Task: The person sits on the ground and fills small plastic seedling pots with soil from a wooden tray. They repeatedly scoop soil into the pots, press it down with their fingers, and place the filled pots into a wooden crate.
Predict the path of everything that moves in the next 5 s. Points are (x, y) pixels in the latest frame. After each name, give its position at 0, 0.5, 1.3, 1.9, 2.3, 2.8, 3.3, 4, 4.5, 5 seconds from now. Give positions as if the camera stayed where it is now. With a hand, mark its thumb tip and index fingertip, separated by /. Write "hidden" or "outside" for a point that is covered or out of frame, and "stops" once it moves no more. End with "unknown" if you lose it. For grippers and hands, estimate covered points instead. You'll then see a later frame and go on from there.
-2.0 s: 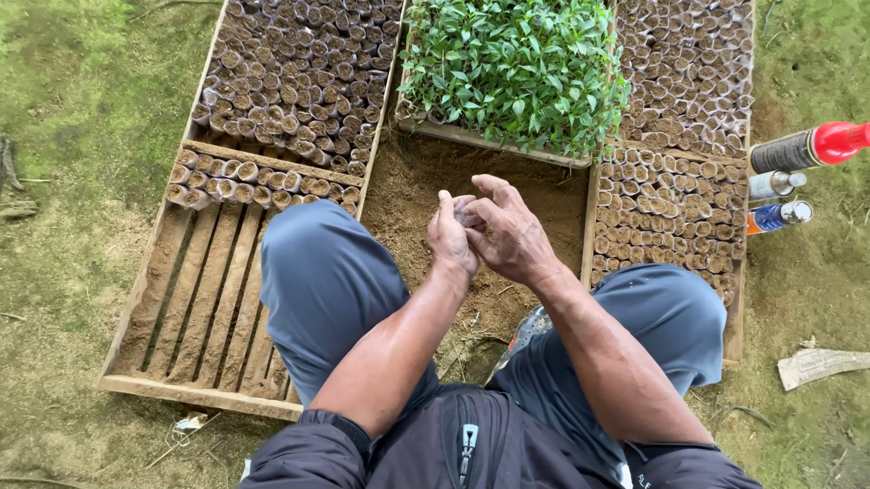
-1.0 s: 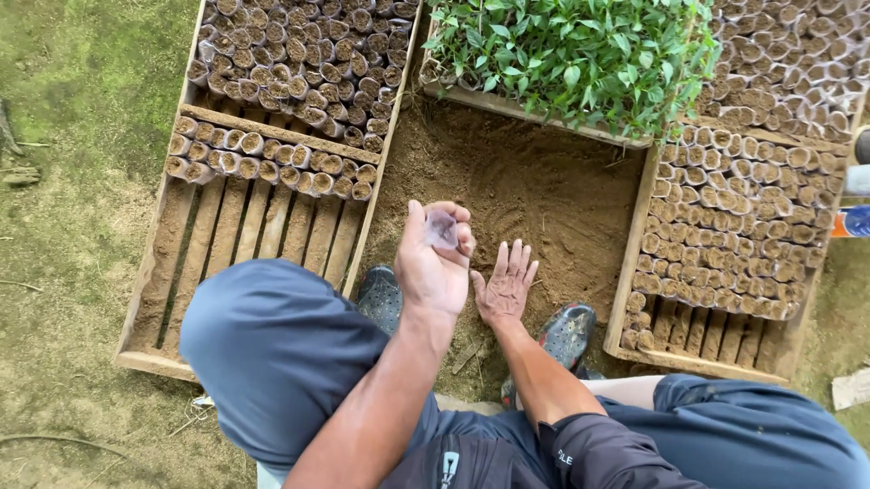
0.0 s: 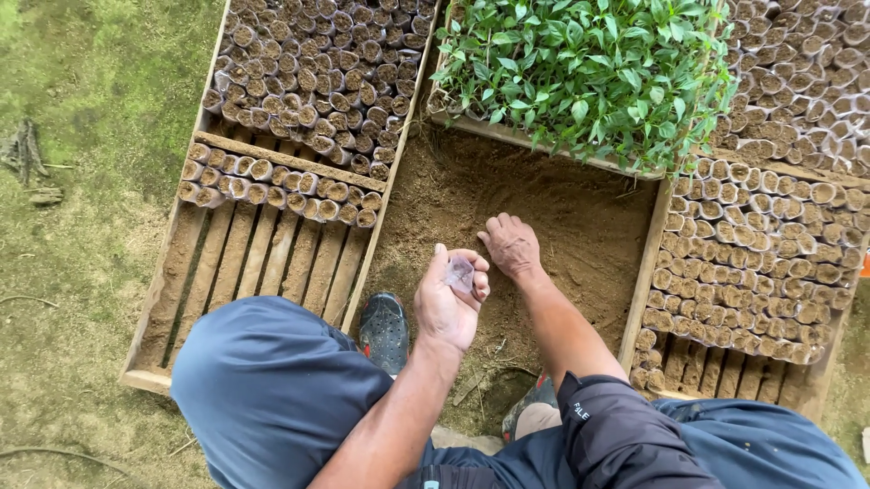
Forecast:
small clear plastic seedling pot: (459, 274) (480, 266) (503, 265) (497, 280) (496, 278) (468, 262) (436, 240) (461, 246) (476, 251) (487, 273)
left hand: (433, 244)/(469, 255) (455, 240)/(489, 250) (470, 244)/(506, 258) (469, 244)/(502, 258) (468, 243)/(499, 259) (447, 237)/(471, 239) (414, 220)/(441, 217) (441, 219)/(472, 222) (442, 222)/(487, 219) (460, 236)/(503, 233)
right hand: (477, 233)/(495, 230) (534, 227)/(522, 243) (515, 273)/(511, 261) (505, 286)/(497, 282) (507, 280)/(490, 276) (521, 262)/(536, 240) (469, 253)/(489, 216) (501, 216)/(493, 231) (533, 210)/(526, 224) (486, 278)/(502, 291)

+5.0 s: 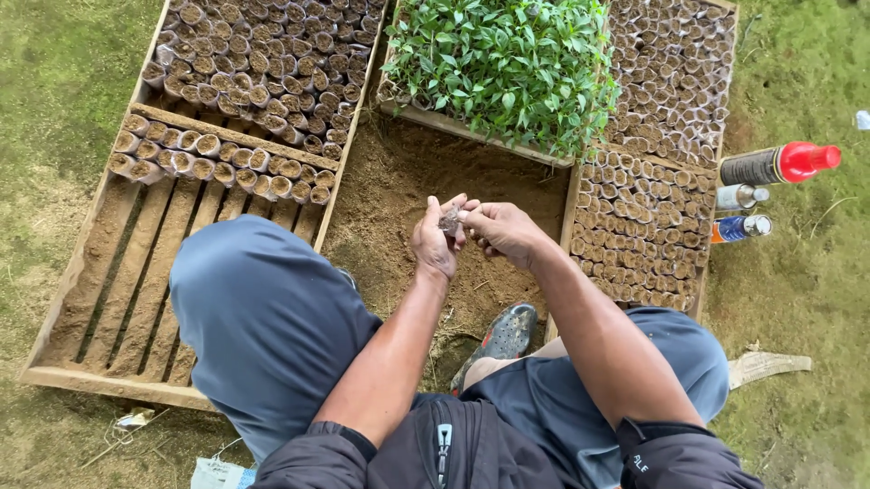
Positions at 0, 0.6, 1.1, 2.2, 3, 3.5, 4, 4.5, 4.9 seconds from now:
small clear plastic seedling pot: (451, 221) (456, 225) (460, 224) (467, 229) (461, 226) (453, 226) (443, 219) (400, 207) (402, 209)
left hand: (425, 196)/(458, 195) (437, 204)/(459, 211) (439, 204)/(459, 211) (451, 210)/(466, 219) (441, 205)/(460, 213) (429, 202)/(453, 208) (414, 200)/(441, 206) (364, 198)/(393, 194) (372, 199)/(398, 198)
right hand: (456, 216)/(469, 227) (465, 222)/(470, 230) (481, 213)/(481, 221) (482, 223)/(471, 219) (482, 223)/(468, 221) (471, 232)/(469, 231) (472, 205)/(464, 201) (437, 248)/(464, 213) (403, 216)/(410, 180)

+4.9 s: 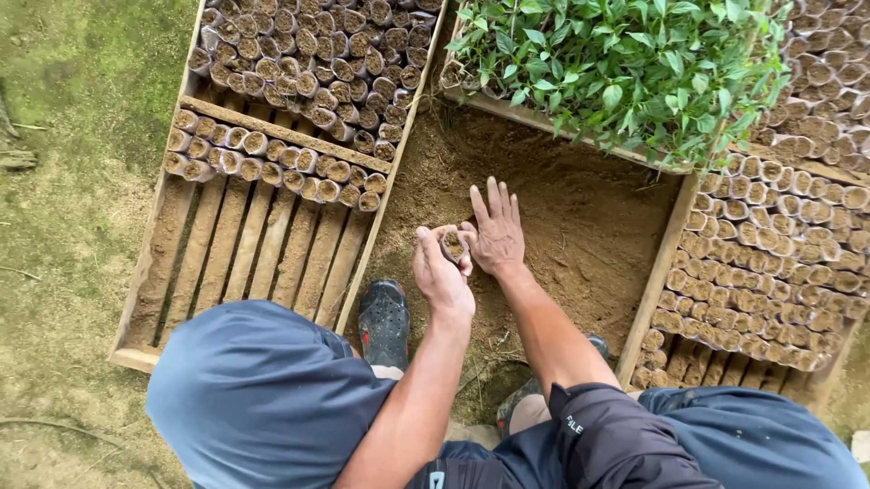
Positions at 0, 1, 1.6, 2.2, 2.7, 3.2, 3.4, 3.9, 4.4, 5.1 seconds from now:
small clear plastic seedling pot: (453, 244) (475, 250) (502, 263) (503, 280) (502, 285) (500, 277) (501, 277) (498, 280) (495, 287) (483, 297)
left hand: (418, 231)/(449, 230) (454, 232)/(475, 234) (480, 246)/(498, 250) (489, 251)/(509, 257) (487, 249)/(505, 256) (480, 249)/(500, 251) (482, 248)/(502, 251) (474, 252)/(502, 251) (468, 260)/(504, 267) (444, 260)/(479, 289)
right hand: (460, 226)/(473, 186) (518, 215)/(515, 224) (536, 279)/(533, 267) (521, 296)/(510, 285) (520, 304)/(504, 291) (516, 307)/(500, 285) (514, 295)/(508, 289) (499, 302)/(502, 295) (494, 300)/(494, 294) (482, 314)/(481, 297)

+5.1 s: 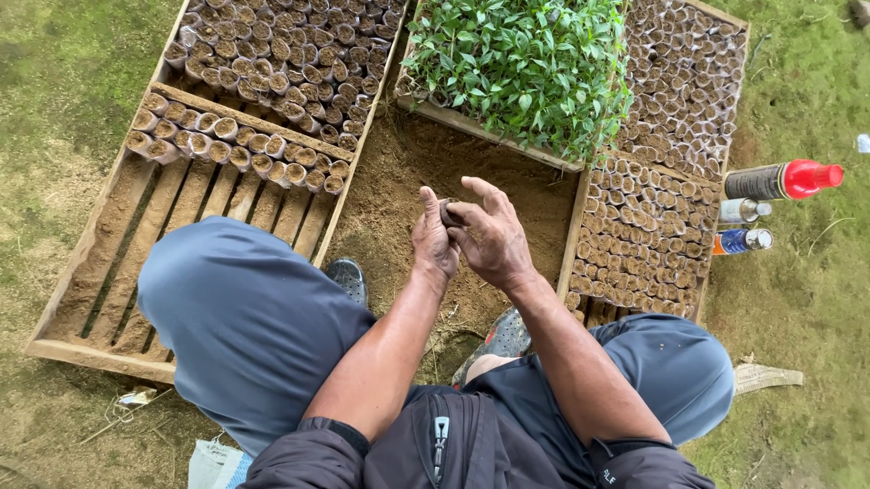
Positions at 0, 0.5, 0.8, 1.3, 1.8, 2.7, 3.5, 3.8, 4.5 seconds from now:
small clear plastic seedling pot: (450, 215) (452, 213) (447, 214) (446, 216) (446, 215) (409, 209) (428, 209) (442, 207) (443, 206)
left hand: (417, 188)/(446, 212) (412, 195)/(455, 209) (409, 197)/(449, 209) (411, 196)/(445, 210) (415, 193)/(445, 207) (365, 200)/(401, 201) (396, 194)/(423, 202) (409, 190)/(440, 200) (410, 183)/(442, 191)
right hand: (450, 229)/(450, 209) (453, 220)/(455, 223) (444, 230)/(453, 212) (444, 233)/(449, 209) (453, 216)/(447, 217) (459, 233)/(469, 213) (460, 220)/(458, 218) (466, 198)/(458, 192) (462, 231)/(467, 205)

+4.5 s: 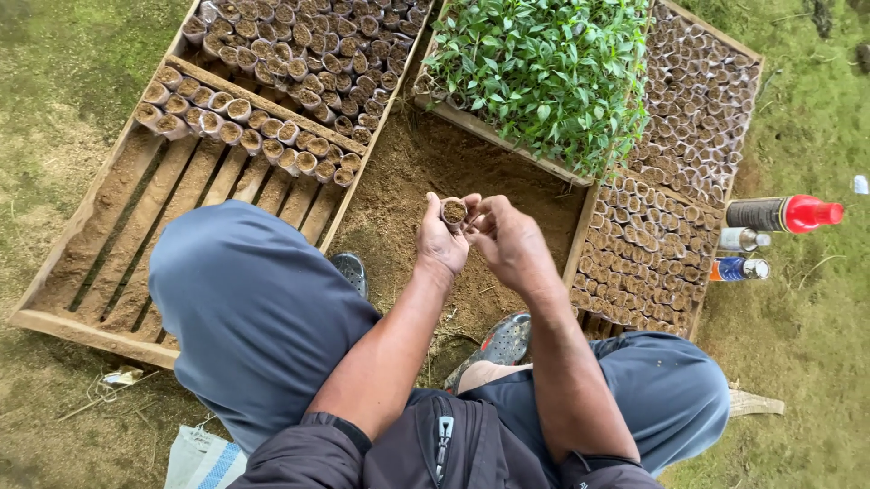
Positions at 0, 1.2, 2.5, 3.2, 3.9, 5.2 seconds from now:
small clear plastic seedling pot: (454, 213) (445, 216) (237, 158) (191, 143) (193, 141) (232, 135)
left hand: (423, 187)/(455, 198) (446, 216)/(434, 202) (230, 161)/(238, 167) (167, 146)/(183, 156) (177, 142)/(190, 152) (429, 96)/(400, 54)
right hand: (472, 241)/(479, 215) (445, 218)/(452, 200) (445, 288)/(462, 235) (441, 286)/(457, 232) (442, 289)/(457, 233) (542, 189)/(578, 157)

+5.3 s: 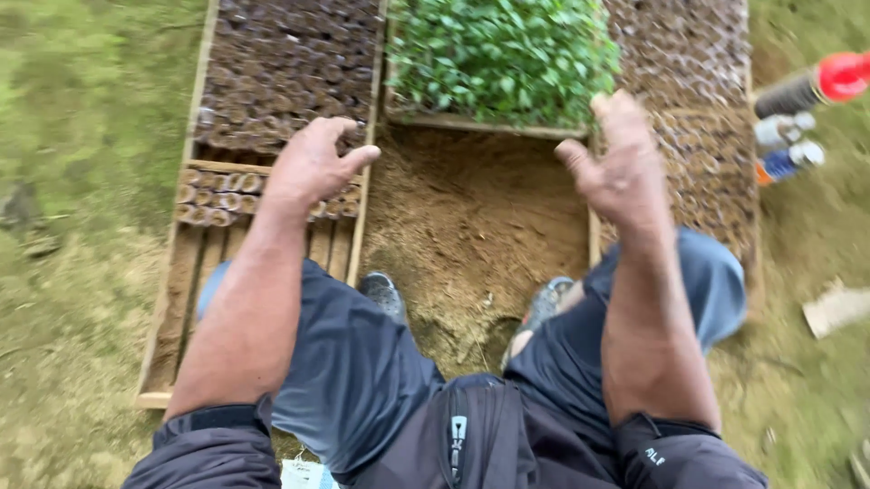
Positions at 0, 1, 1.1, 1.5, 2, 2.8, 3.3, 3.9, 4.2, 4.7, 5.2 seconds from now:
small clear plastic seedling pot: hidden hidden hidden hidden hidden (676, 479) (801, 457) (555, 252) (525, 248) (523, 243) (524, 240)
left hand: (373, 158)/(351, 130) (451, 176)/(441, 137) (449, 180)/(440, 142) (449, 179)/(439, 141) (451, 180)/(437, 143) (440, 186)/(428, 148) (476, 201)/(467, 162) (564, 256)/(558, 237) (514, 251)/(515, 241) (522, 251)/(519, 249) (519, 242)/(516, 241)
right hand: (563, 149)/(596, 98) (730, 447)/(714, 445) (705, 469)/(685, 455) (651, 454)/(658, 449) (664, 474)/(669, 480) (683, 487)/(674, 483) (839, 456)/(815, 458) (573, 237)/(572, 237) (536, 238)/(536, 242) (533, 240)/(536, 242) (548, 232)/(545, 225)

